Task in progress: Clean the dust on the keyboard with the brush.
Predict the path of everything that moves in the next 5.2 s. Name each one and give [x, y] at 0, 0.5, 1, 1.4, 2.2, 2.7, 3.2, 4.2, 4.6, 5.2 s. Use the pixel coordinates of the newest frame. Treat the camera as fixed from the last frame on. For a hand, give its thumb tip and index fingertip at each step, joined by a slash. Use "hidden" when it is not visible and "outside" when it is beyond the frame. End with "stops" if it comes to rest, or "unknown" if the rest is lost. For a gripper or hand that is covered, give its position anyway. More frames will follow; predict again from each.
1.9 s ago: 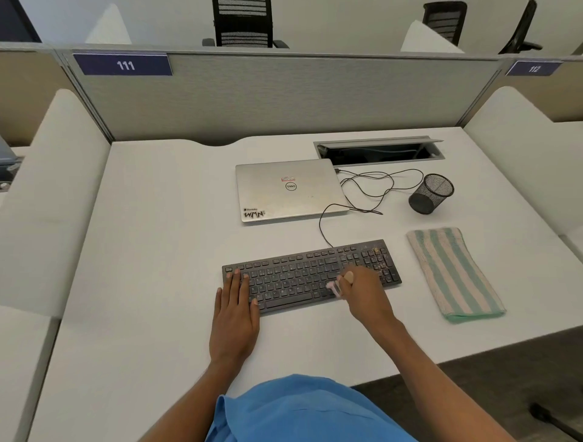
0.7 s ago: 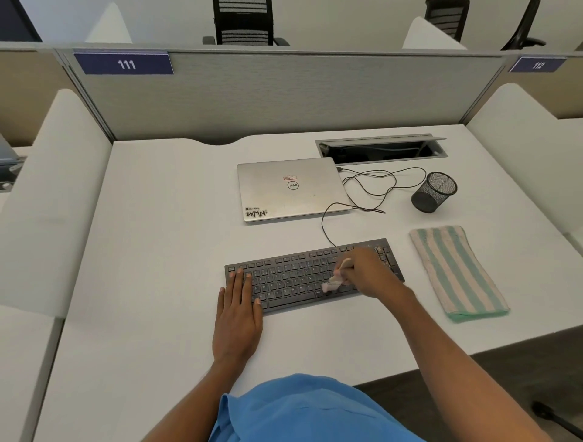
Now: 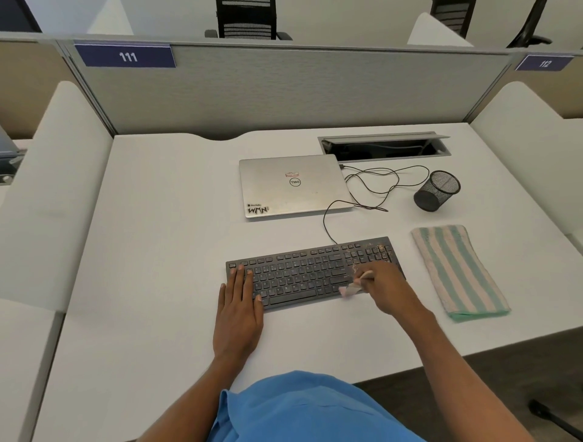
small cleaning brush: [356, 284] [367, 285] [340, 267] [337, 266] [352, 268] [334, 273] [359, 270] [348, 287] [350, 283] [348, 269]
right hand: [367, 279]/[361, 281] [371, 283]/[366, 287] [349, 260]/[345, 268] [344, 260]/[343, 270] [355, 260]/[352, 268] [339, 265]/[335, 268] [360, 259]/[354, 261] [355, 282]/[350, 284] [358, 278]/[352, 281] [358, 261]/[353, 266]

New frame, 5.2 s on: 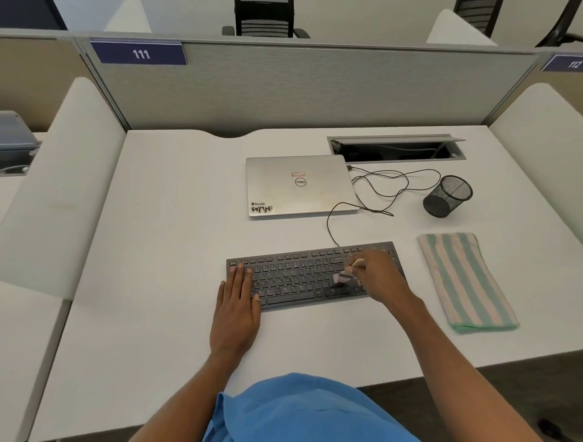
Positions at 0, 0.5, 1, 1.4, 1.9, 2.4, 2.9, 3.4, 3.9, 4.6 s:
small cleaning brush: [347, 273] [337, 256] [327, 247] [342, 230] [348, 236] [359, 233] [362, 230] [353, 237] stops
right hand: [357, 266]/[352, 270] [349, 251]/[347, 257] [341, 243]/[338, 252] [341, 225]/[340, 234] [349, 227]/[351, 233] [363, 225]/[364, 232] [365, 219]/[367, 229] [356, 227]/[360, 241] [355, 226]/[362, 240] [354, 230]/[359, 244]

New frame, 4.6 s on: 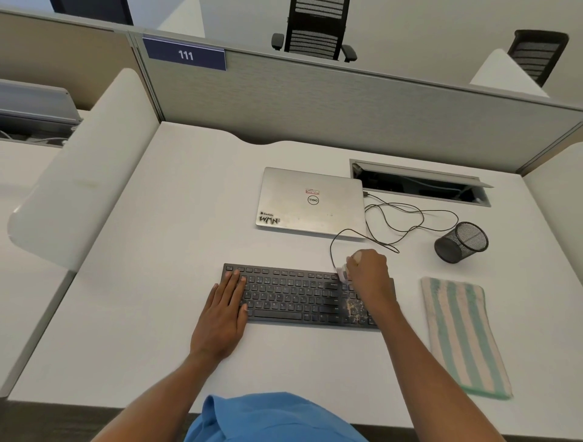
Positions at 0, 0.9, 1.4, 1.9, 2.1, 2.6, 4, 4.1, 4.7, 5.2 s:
small cleaning brush: [348, 269] [353, 264] [358, 268] [363, 272] [369, 268] [371, 264] [352, 275] [350, 276] [353, 281] [358, 286]
right hand: [354, 261]/[356, 277] [361, 256]/[360, 268] [363, 260]/[366, 274] [368, 264]/[369, 277] [373, 257]/[373, 270] [376, 258]/[375, 268] unknown

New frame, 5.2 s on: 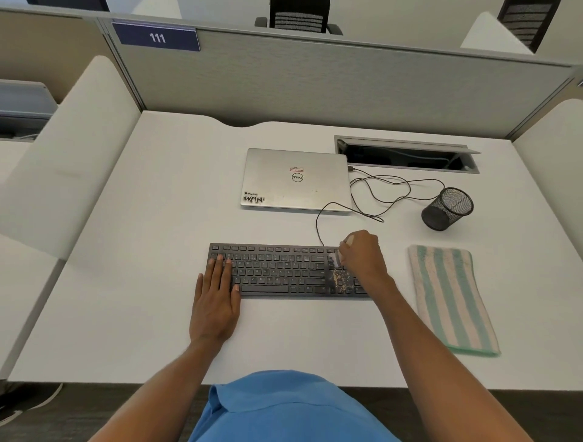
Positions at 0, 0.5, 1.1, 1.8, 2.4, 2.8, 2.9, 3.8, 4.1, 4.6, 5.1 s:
small cleaning brush: [341, 254] [340, 251] [341, 253] [342, 255] [347, 246] [347, 247] [346, 252] [354, 262] [325, 253] [330, 251] [352, 246]
right hand: [347, 243]/[347, 254] [347, 238]/[347, 247] [348, 241]/[350, 252] [348, 239]/[348, 255] [351, 236]/[351, 254] [351, 238]/[351, 257] [350, 242]/[351, 261] [358, 245]/[357, 262] [328, 246]/[331, 258] [340, 247]/[339, 257] [354, 234]/[356, 251]

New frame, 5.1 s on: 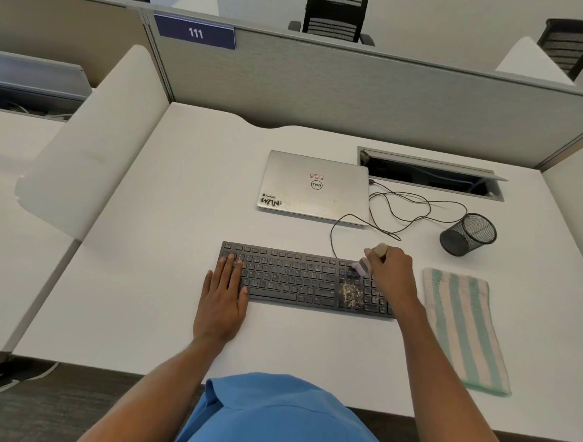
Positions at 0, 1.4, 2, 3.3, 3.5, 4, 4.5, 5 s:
small cleaning brush: [367, 262] [356, 254] [361, 262] [355, 284] [349, 269] [348, 275] [357, 279] [361, 280]
right hand: [371, 251]/[371, 268] [363, 244]/[361, 262] [369, 253]/[364, 270] [361, 267]/[361, 288] [354, 262]/[349, 281] [354, 265]/[353, 286] [357, 269]/[358, 282] [367, 277]/[361, 288]

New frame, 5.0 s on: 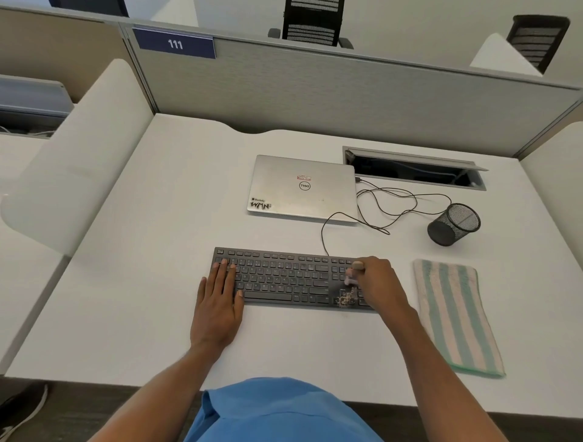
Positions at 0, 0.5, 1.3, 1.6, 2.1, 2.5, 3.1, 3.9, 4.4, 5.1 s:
small cleaning brush: [353, 274] [357, 273] [340, 283] [357, 279] [358, 279] [355, 252] [356, 268] [345, 295] stops
right hand: [358, 271]/[353, 283] [359, 265]/[358, 278] [343, 274]/[345, 295] [361, 266]/[364, 284] [364, 271]/[361, 280] [360, 242]/[355, 257] [358, 257]/[358, 272] [350, 285]/[353, 306] [351, 287]/[353, 309] [350, 281]/[349, 300]

